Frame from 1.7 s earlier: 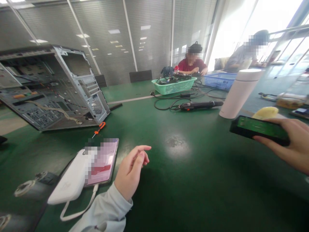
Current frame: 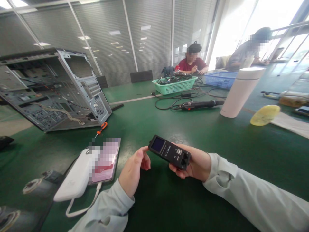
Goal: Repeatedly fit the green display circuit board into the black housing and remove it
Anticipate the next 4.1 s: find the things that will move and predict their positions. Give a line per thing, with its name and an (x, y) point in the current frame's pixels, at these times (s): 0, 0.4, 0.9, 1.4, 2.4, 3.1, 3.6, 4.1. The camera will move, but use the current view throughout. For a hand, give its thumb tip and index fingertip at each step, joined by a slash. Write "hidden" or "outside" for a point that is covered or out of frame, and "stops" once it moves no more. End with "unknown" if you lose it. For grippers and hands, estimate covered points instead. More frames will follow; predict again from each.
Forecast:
black plastic housing: (169, 152) (163, 157) (170, 155) (172, 160) (172, 151) (171, 144) (272, 135) (276, 137)
green display circuit board: (167, 150) (160, 154) (165, 151) (162, 153) (137, 145) (139, 146) (140, 145) (152, 146)
left hand: (140, 148)/(155, 153) (154, 157)/(155, 152) (155, 157)/(153, 153) (149, 153)/(149, 151) (134, 149)/(149, 151) (136, 148)/(149, 151) (136, 149)/(151, 151) (153, 153)/(151, 153)
right hand: (171, 144)/(168, 163) (164, 158)/(162, 149) (171, 155)/(167, 141) (169, 156)/(166, 141) (173, 137)/(171, 137) (175, 145)/(159, 150) (271, 138)/(277, 131) (263, 141)/(270, 121)

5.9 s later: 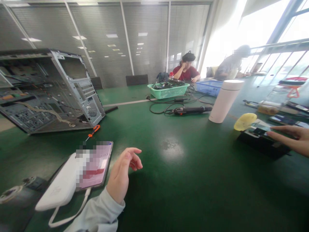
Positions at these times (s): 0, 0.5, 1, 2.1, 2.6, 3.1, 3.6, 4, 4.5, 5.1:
black plastic housing: (263, 144) (263, 144) (256, 144) (157, 162) (156, 157) (160, 158) (169, 156) (171, 156) (167, 152) (160, 151)
green display circuit board: hidden (259, 135) (255, 139) (154, 164) (155, 151) (158, 155) (147, 161) (146, 163) (131, 152) (131, 150)
left hand: (129, 152)/(140, 153) (129, 151)/(139, 153) (134, 153)/(140, 154) (129, 149)/(140, 157) (138, 152)/(137, 145) (146, 161)/(146, 154) (138, 154)/(142, 150) (146, 159)/(147, 159) (132, 149)/(141, 156) (131, 149)/(140, 153)

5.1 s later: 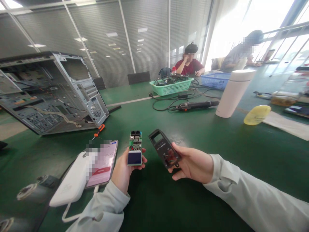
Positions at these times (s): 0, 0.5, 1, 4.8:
black plastic housing: (165, 148) (205, 145) (262, 140) (240, 137)
green display circuit board: (135, 148) (136, 144) (138, 143) (237, 132)
left hand: (135, 147)/(145, 151) (134, 147)/(142, 145) (136, 145)/(139, 145) (136, 152)/(144, 146)

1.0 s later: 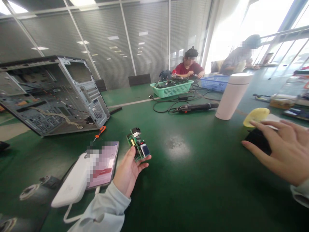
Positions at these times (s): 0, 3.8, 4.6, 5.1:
black plastic housing: (261, 142) (239, 139) (161, 160) (163, 151)
green display circuit board: (139, 144) (236, 134) (161, 152) (162, 152)
left hand: (137, 146)/(140, 146) (137, 153)/(145, 147) (137, 149)/(146, 155) (137, 151)/(147, 163)
right hand: (240, 144)/(242, 123) (234, 143)/(238, 130) (163, 160)/(162, 152) (168, 141)/(162, 153)

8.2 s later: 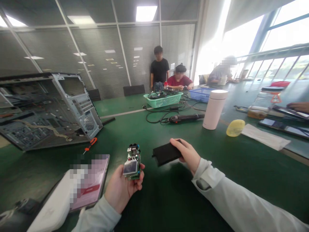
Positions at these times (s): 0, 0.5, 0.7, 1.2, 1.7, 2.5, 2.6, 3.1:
black plastic housing: (168, 153) (161, 160) (158, 161) (231, 148) (249, 150) (262, 154) stops
green display circuit board: (132, 162) (133, 161) (132, 161) (136, 158) (133, 160) (147, 172) (147, 172) (152, 173)
left hand: (131, 164)/(144, 167) (131, 166)/(143, 165) (132, 165)/(142, 164) (132, 162)/(141, 165) (128, 162)/(141, 165) (150, 178)/(144, 168) (151, 179)/(144, 168) (141, 171)/(144, 161)
right hand: (168, 141)/(169, 144) (164, 152)/(160, 162) (163, 154)/(156, 166) (230, 150)/(229, 139) (236, 152)/(244, 132) (153, 177)/(148, 159) (153, 181)/(149, 162) (153, 178)/(152, 169)

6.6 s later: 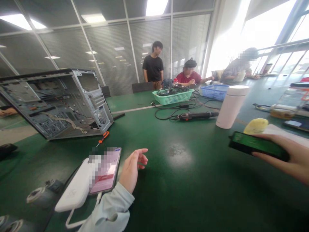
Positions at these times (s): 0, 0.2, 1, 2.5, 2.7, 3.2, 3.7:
black plastic housing: (258, 148) (184, 159) (165, 160) (163, 161) (167, 159) stops
green display circuit board: (257, 143) (181, 157) (161, 153) hidden (164, 151) (165, 154) (162, 156)
left hand: (140, 149)/(147, 151) (140, 149)/(147, 151) (156, 162)/(153, 156) (147, 151)/(152, 153) (153, 157)/(153, 150) (154, 160)/(153, 154) (150, 160)/(151, 151)
right hand: (244, 152)/(240, 136) (183, 166)/(176, 149) (165, 155)/(168, 146) (165, 152)/(164, 155) (168, 153)/(167, 146) (167, 160)/(167, 146) (165, 162)/(166, 148)

